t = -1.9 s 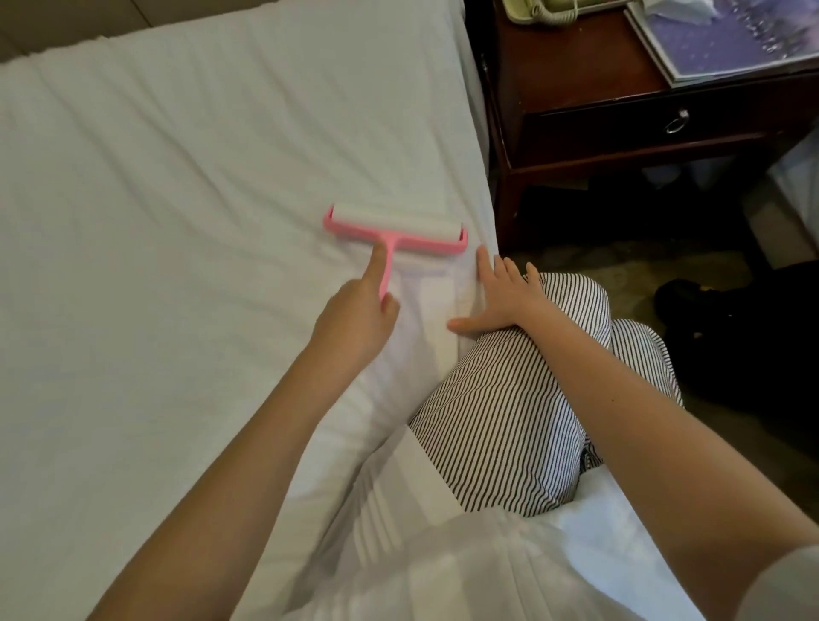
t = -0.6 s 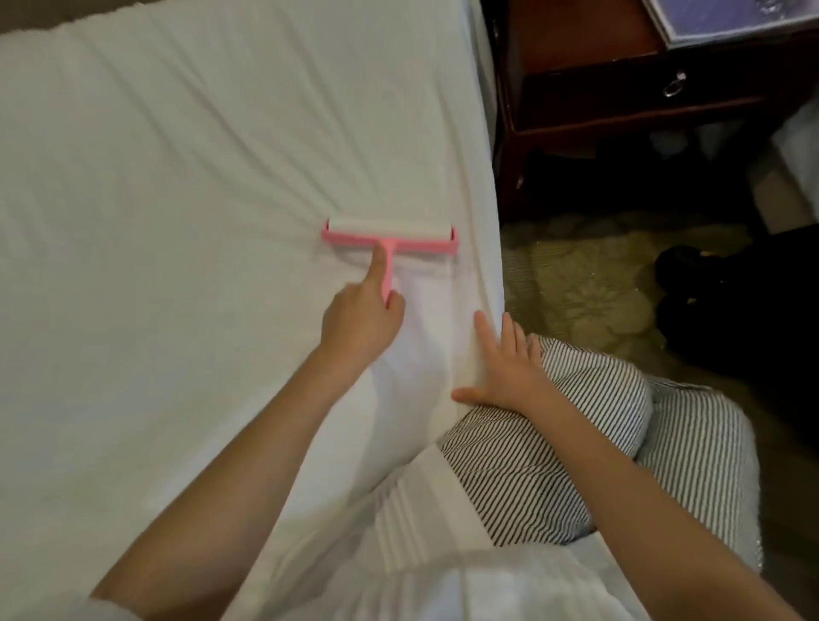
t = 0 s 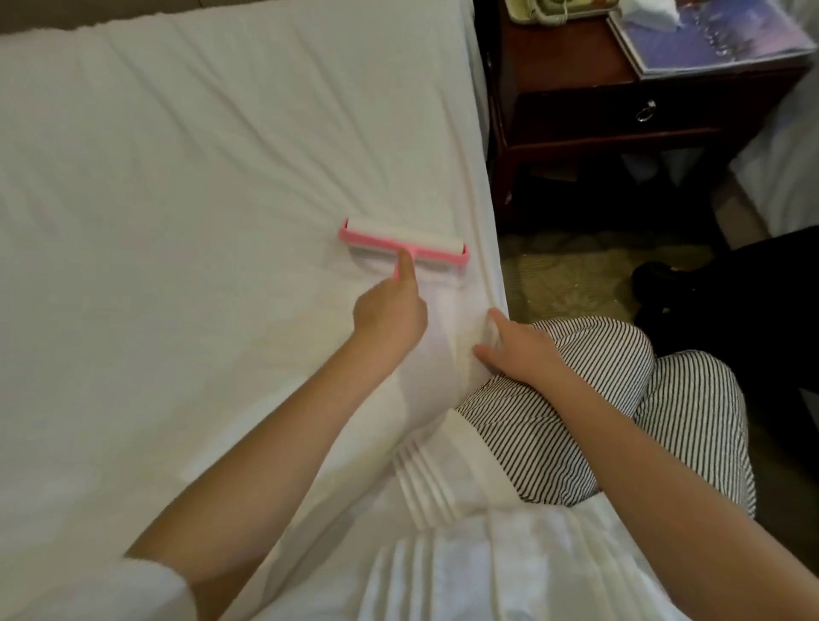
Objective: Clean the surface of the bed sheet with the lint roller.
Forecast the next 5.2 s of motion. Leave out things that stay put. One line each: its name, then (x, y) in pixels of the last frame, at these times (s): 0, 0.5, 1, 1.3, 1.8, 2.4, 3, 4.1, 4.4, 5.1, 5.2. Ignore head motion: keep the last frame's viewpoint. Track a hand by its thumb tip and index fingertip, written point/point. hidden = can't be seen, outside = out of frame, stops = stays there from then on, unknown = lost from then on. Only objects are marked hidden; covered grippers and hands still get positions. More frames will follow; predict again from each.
pink lint roller: (404, 246) (413, 245) (436, 264) (437, 264) (446, 237) (310, 255) (309, 273) (327, 335) (347, 226) (352, 245) (351, 250)
left hand: (405, 294)/(398, 241) (412, 296)/(404, 240) (419, 302)/(427, 254) (421, 300)/(431, 251) (432, 269)/(441, 223) (290, 289)/(293, 245) (298, 304)/(295, 258) (329, 389)/(323, 327) (352, 275)/(340, 226) (354, 292)/(344, 243) (356, 297)/(345, 249)
right hand: (473, 344)/(490, 305) (505, 314)/(507, 324) (512, 315)/(514, 307) (467, 376)/(504, 306) (456, 371)/(495, 299) (377, 395)/(407, 312) (378, 384)/(408, 311) (389, 368)/(426, 307) (387, 369)/(426, 308) (391, 369)/(434, 307) (391, 369)/(434, 307)

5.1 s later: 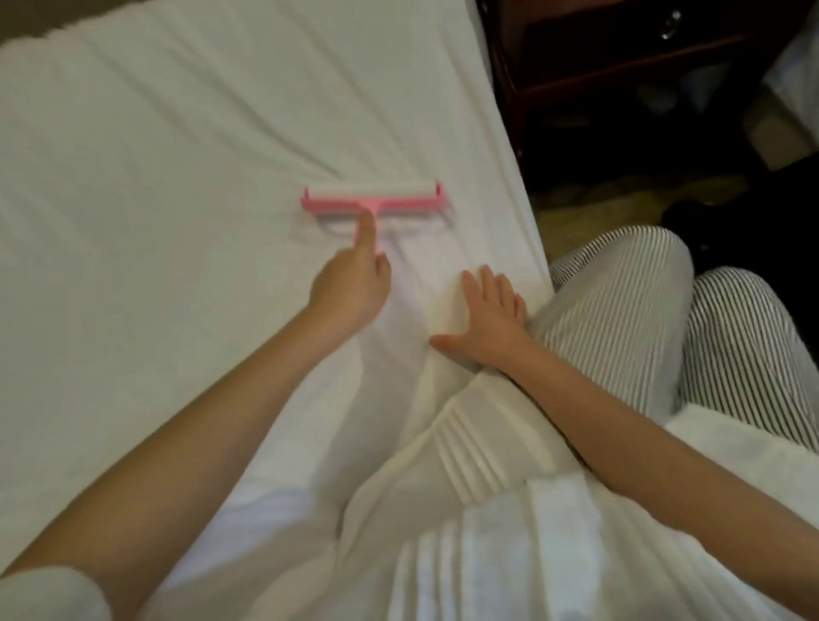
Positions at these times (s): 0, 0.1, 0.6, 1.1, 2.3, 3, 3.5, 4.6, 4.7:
pink lint roller: (372, 201) (373, 206) (378, 192) (388, 280) (389, 326) (286, 402) (300, 270) (315, 217) (318, 245)
left hand: (381, 254)/(363, 201) (385, 258)/(365, 207) (386, 239)/(368, 191) (402, 322)/(385, 267) (388, 365)/(382, 308) (275, 464)/(271, 389) (306, 308)/(288, 258) (328, 265)/(310, 214) (330, 297)/(314, 241)
right hand: (431, 335)/(468, 263) (431, 335)/(468, 263) (426, 346)/(471, 267) (442, 364)/(476, 285) (450, 370)/(477, 294) (393, 370)/(418, 300) (391, 381)/(418, 298) (398, 380)/(427, 299) (399, 375)/(429, 294)

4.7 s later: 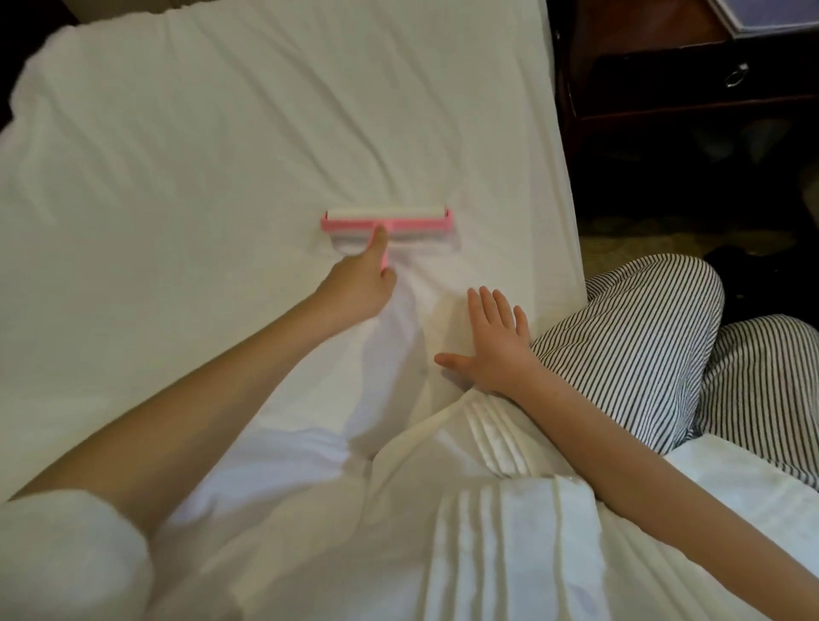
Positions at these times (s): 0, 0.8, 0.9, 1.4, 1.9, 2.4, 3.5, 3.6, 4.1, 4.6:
pink lint roller: (386, 222) (371, 315) (378, 288) (340, 268) (340, 222) (330, 269) (335, 290) (327, 346) (349, 244) (349, 254)
left hand: (389, 269)/(382, 219) (363, 372)/(383, 335) (365, 342)/(383, 295) (271, 311)/(324, 253) (321, 285)/(330, 221) (317, 291)/(319, 241) (315, 334)/(323, 276) (299, 393)/(312, 329) (335, 284)/(339, 231) (332, 309)/(335, 249)
right hand: (436, 350)/(474, 284) (432, 343)/(474, 280) (431, 341)/(473, 279) (416, 362)/(447, 283) (420, 362)/(448, 290) (417, 364)/(429, 296) (430, 351)/(443, 299) (426, 358)/(438, 302) (428, 359)/(443, 302) (421, 372)/(433, 307)

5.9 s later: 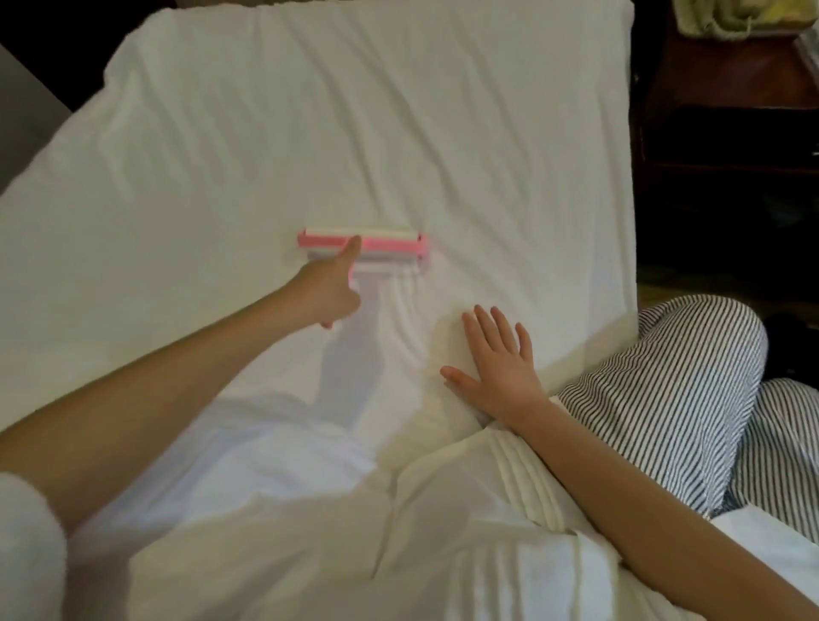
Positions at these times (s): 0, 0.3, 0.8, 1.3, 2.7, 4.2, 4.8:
pink lint roller: (362, 243) (362, 258) (376, 215) (370, 266) (432, 280) (440, 248) (442, 257)
left hand: (346, 291)/(355, 229) (349, 313)/(358, 249) (375, 277)/(371, 215) (364, 323)/(364, 257) (404, 328)/(424, 270) (406, 290)/(425, 241) (408, 304)/(431, 250)
right hand: (444, 362)/(468, 306) (452, 352)/(485, 301) (457, 352)/(490, 301) (451, 358)/(486, 302) (464, 369)/(519, 313) (462, 367)/(501, 312) (467, 368)/(509, 313)

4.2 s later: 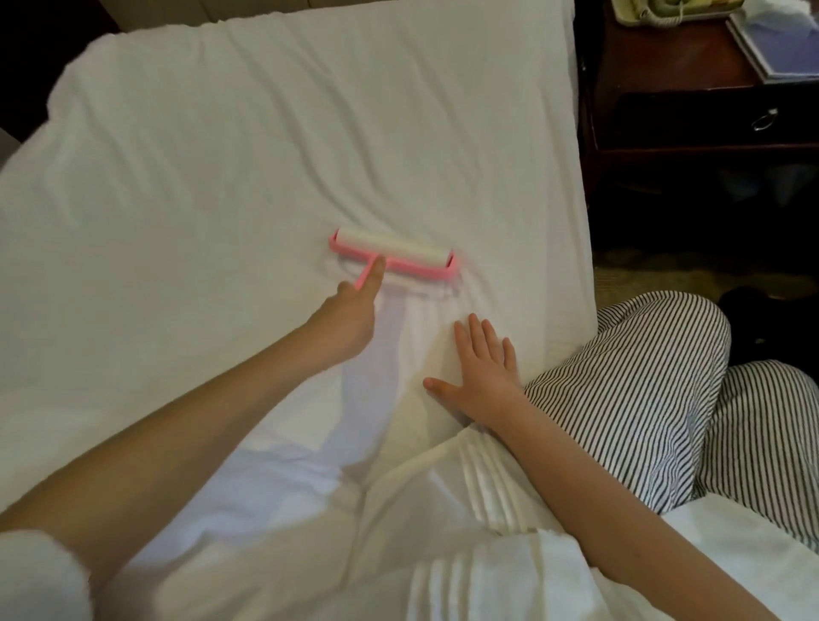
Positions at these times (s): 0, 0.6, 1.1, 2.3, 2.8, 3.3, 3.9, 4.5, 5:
pink lint roller: (393, 257) (394, 266) (378, 323) (362, 347) (378, 244) (385, 224) (387, 224) (387, 253) (291, 283)
left hand: (362, 303)/(377, 251) (363, 317)/(383, 260) (341, 373)/(369, 309) (329, 391)/(354, 328) (349, 285)/(357, 228) (363, 274)/(374, 217) (369, 267)/(374, 212) (363, 300)/(368, 243) (273, 321)/(278, 270)
right hand: (425, 374)/(461, 315) (431, 375)/(469, 315) (432, 375)/(475, 316) (431, 372)/(472, 313) (435, 367)/(478, 309) (433, 370)/(475, 311) (434, 369)/(478, 310) (431, 367)/(475, 308) (415, 341)/(440, 289)

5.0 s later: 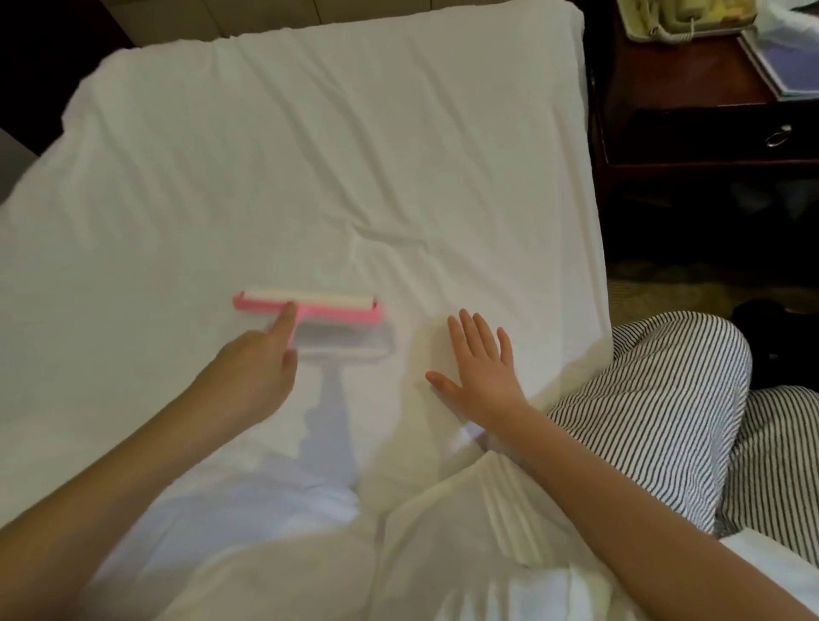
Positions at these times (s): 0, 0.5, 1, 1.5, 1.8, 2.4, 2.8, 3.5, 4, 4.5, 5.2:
pink lint roller: (307, 307) (330, 188) (332, 204) (313, 281) (352, 172) (343, 255) (352, 318) (343, 406) (356, 325) (416, 314) (431, 272)
left hand: (290, 346)/(294, 294) (321, 222)/(321, 182) (318, 232)/(322, 191) (288, 318)/(302, 271) (342, 210)/(341, 167) (324, 300)/(331, 246) (336, 376)/(338, 308) (321, 477)/(328, 394) (334, 370)/(342, 305) (379, 361)/(405, 303) (398, 320)/(421, 257)
right hand: (430, 365)/(455, 311) (413, 316)/(436, 266) (404, 305)/(427, 260) (410, 291)/(429, 252) (422, 301)/(436, 260) (430, 338)/(441, 307) (432, 383)/(440, 324) (442, 423)/(458, 336) (460, 399)/(474, 338) (467, 435)/(485, 342) (510, 381)/(527, 341)

